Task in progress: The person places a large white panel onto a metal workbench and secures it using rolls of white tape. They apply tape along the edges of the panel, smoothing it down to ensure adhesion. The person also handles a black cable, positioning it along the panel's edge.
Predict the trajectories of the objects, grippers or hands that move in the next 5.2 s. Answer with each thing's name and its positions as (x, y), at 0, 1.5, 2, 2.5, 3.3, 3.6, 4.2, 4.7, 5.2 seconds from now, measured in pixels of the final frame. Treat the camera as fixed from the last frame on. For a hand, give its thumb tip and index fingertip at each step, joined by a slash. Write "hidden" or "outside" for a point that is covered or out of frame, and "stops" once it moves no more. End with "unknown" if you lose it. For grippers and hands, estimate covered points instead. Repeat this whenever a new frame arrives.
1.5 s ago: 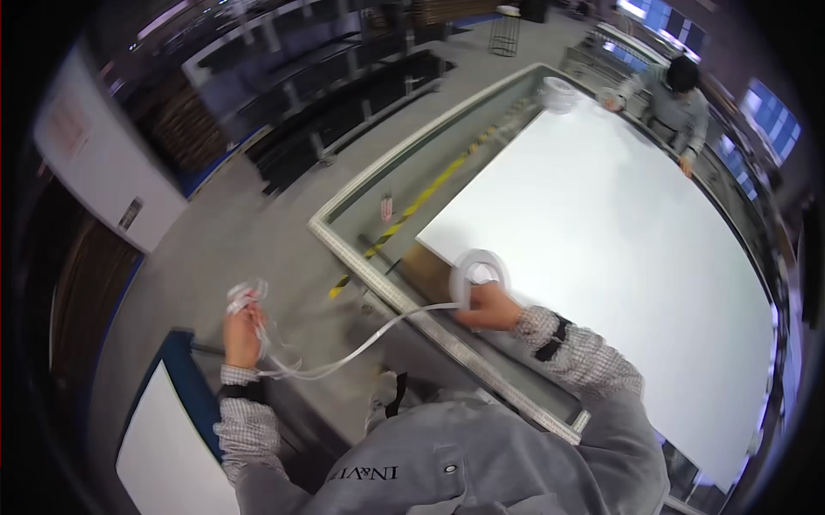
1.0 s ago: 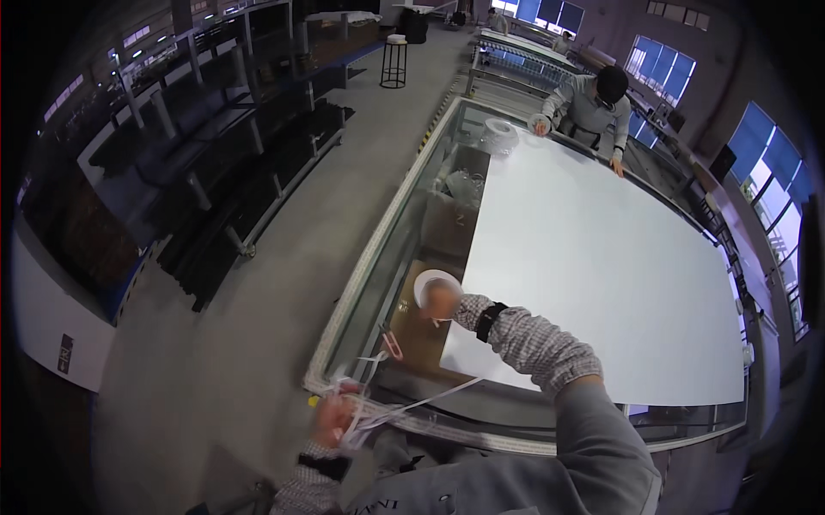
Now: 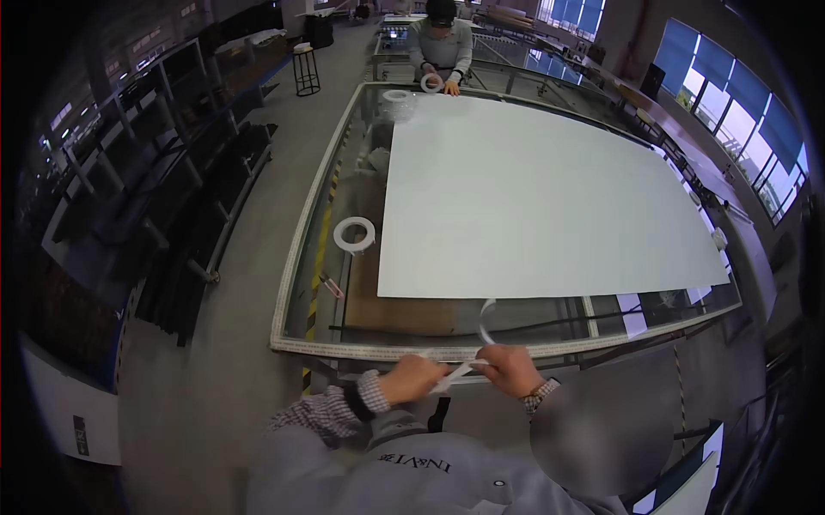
white tape backing strip: (462, 368) (672, 421) (666, 424) hidden hidden hidden hidden hidden hidden
long black strip: (516, 327) (516, 327) (516, 327) (516, 327) (516, 327) (516, 327) (691, 297) (681, 307) (701, 243)
left hand: (448, 384)/(442, 369) (672, 415)/(663, 419) (657, 383)/(650, 386) (674, 371)/(669, 371) (697, 316)/(697, 312) (705, 310)/(702, 309) (699, 296)/(697, 295) (687, 308)/(686, 303) (683, 234)/(680, 236)
right hand: (477, 364)/(482, 359) (674, 419)/(674, 421) (666, 419)/(664, 429) (683, 355)/(680, 356) (713, 316)/(714, 311) (716, 311)/(716, 309) (727, 305)/(729, 303) (727, 292)/(729, 293) (733, 282)/(733, 281)

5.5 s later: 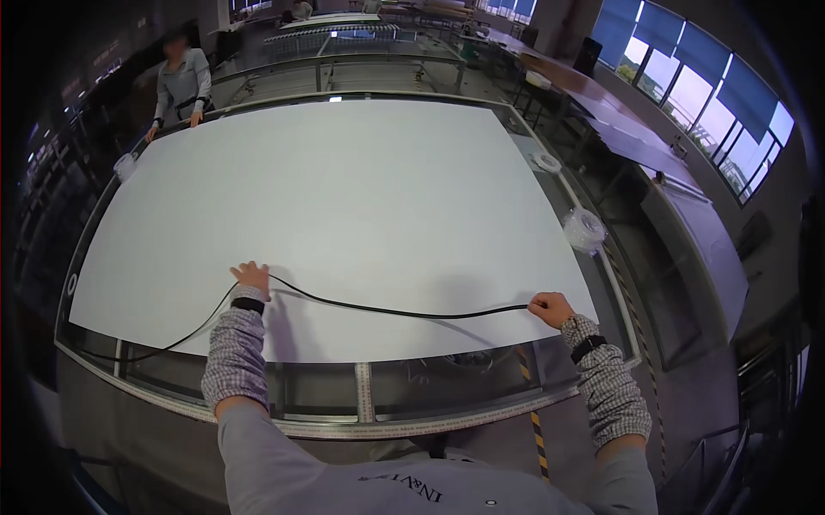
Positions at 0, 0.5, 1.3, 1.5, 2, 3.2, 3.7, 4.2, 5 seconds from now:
long black strip: (303, 294) (345, 317) (395, 321) (404, 326) (416, 345) stops
left hand: (269, 302)/(262, 266) (530, 314)/(523, 313) (556, 328)/(553, 327) (567, 322)/(564, 322) (576, 325)/(572, 326) (571, 326)/(568, 327) (570, 326)/(567, 326) stops
right hand: (530, 307)/(533, 307) (549, 313)/(549, 312) (599, 341)/(600, 341) (596, 339)/(598, 340) (597, 340)/(599, 342) (595, 340)/(598, 342) (595, 340)/(599, 341) (594, 335)/(593, 337) (581, 322)/(582, 320)

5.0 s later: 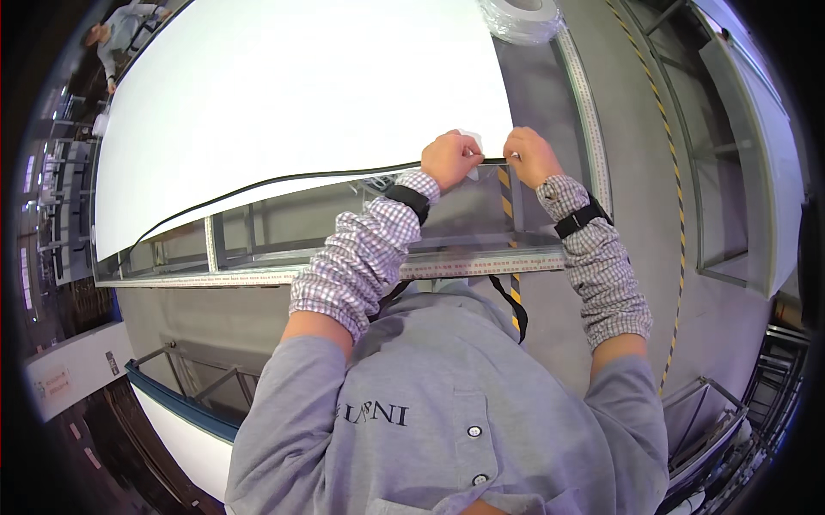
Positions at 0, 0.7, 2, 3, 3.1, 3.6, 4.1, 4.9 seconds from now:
long black strip: (303, 176) (282, 180) (282, 185) (276, 183) (277, 183) (265, 183) (266, 191) (242, 198)
left hand: (478, 156)/(473, 154) (461, 162)/(458, 160) (454, 158)/(451, 156) (404, 163)/(405, 163) (406, 164)/(406, 164) (350, 169)/(351, 168) (357, 174)/(359, 172) (369, 154)/(368, 152)
right hand: (510, 155)/(512, 152) (486, 166)/(487, 163) (495, 162)/(492, 159) (460, 169)/(462, 166) (451, 170)/(451, 167) (424, 169)/(423, 167) (376, 178)/(375, 176) (455, 143)/(461, 143)

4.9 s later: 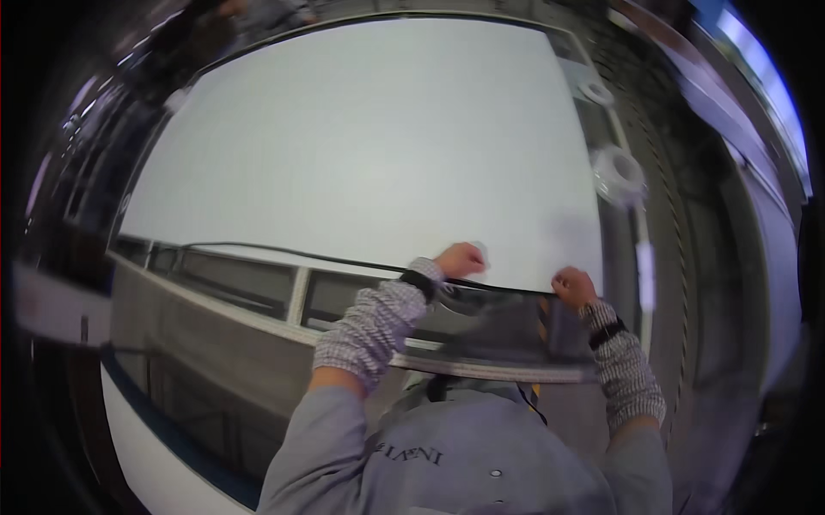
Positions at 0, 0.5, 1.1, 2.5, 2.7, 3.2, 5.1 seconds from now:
plastic-wrapped stack of tape rolls: (619, 175) (617, 185) (617, 194) (612, 203) stops
left hand: (482, 269)/(479, 266) (600, 168)/(575, 167) (619, 179)/(598, 182) (499, 331)/(495, 327) (438, 373)/(436, 368) (390, 400)/(390, 386) unknown
right hand: (555, 281)/(558, 281) (644, 197)/(635, 203) (622, 193)/(618, 192) (564, 316)/(566, 313) (509, 344)/(512, 340) (467, 353)/(467, 345) (443, 340)/(445, 331)

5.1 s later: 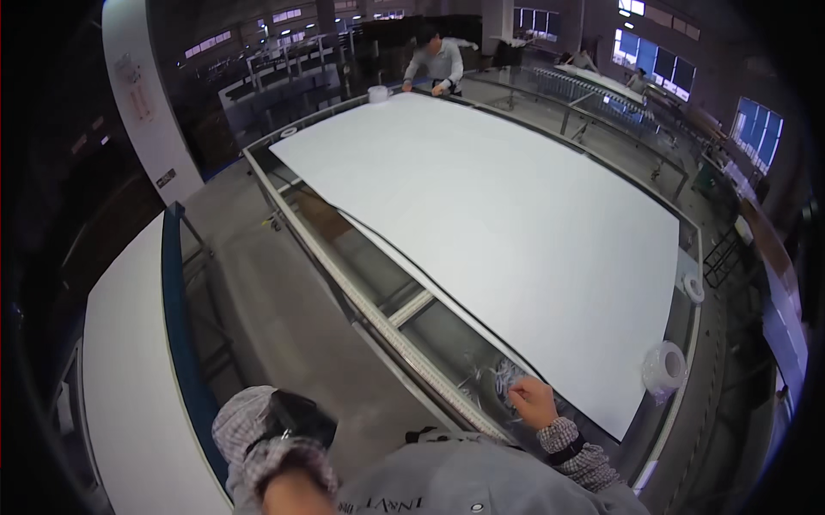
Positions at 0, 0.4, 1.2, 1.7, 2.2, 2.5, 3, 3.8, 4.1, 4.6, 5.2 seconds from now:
long black strip: (432, 281) (432, 281) (447, 309) (450, 314) (442, 311) (428, 295) (422, 295) (410, 284) (413, 296) (394, 278) (380, 269)
right hand: (502, 397)/(505, 391) (555, 419)/(558, 415) (569, 410)/(570, 408) (550, 398)/(551, 398) (532, 386)/(534, 385) (530, 383)/(532, 383) (498, 361)/(499, 360) (469, 338)/(470, 336) (431, 312)/(431, 310) (415, 297)/(415, 295) (376, 268)/(376, 265)

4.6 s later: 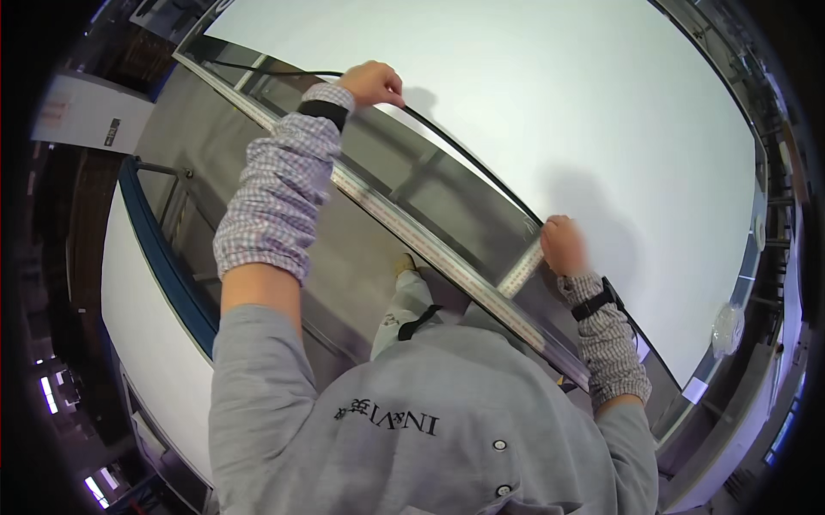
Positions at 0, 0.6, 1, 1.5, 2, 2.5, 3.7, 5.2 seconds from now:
long black strip: (503, 188) (471, 167) (446, 150) (397, 122) (359, 96) (322, 81) (272, 58) (235, 45)
left hand: (398, 102)/(393, 96) (363, 86)/(362, 85) (352, 84)/(352, 82) (317, 70)/(318, 69) (265, 43)/(265, 42) (260, 46)/(261, 45) (227, 35)/(228, 34) (216, 36)/(218, 35)
right hand: (546, 233)/(547, 232) (481, 179)/(481, 175) (426, 138)/(425, 136) (384, 113)/(384, 110) (371, 104)/(369, 101) (314, 77)/(314, 74) (272, 58)/(271, 56) (228, 44)/(228, 43)

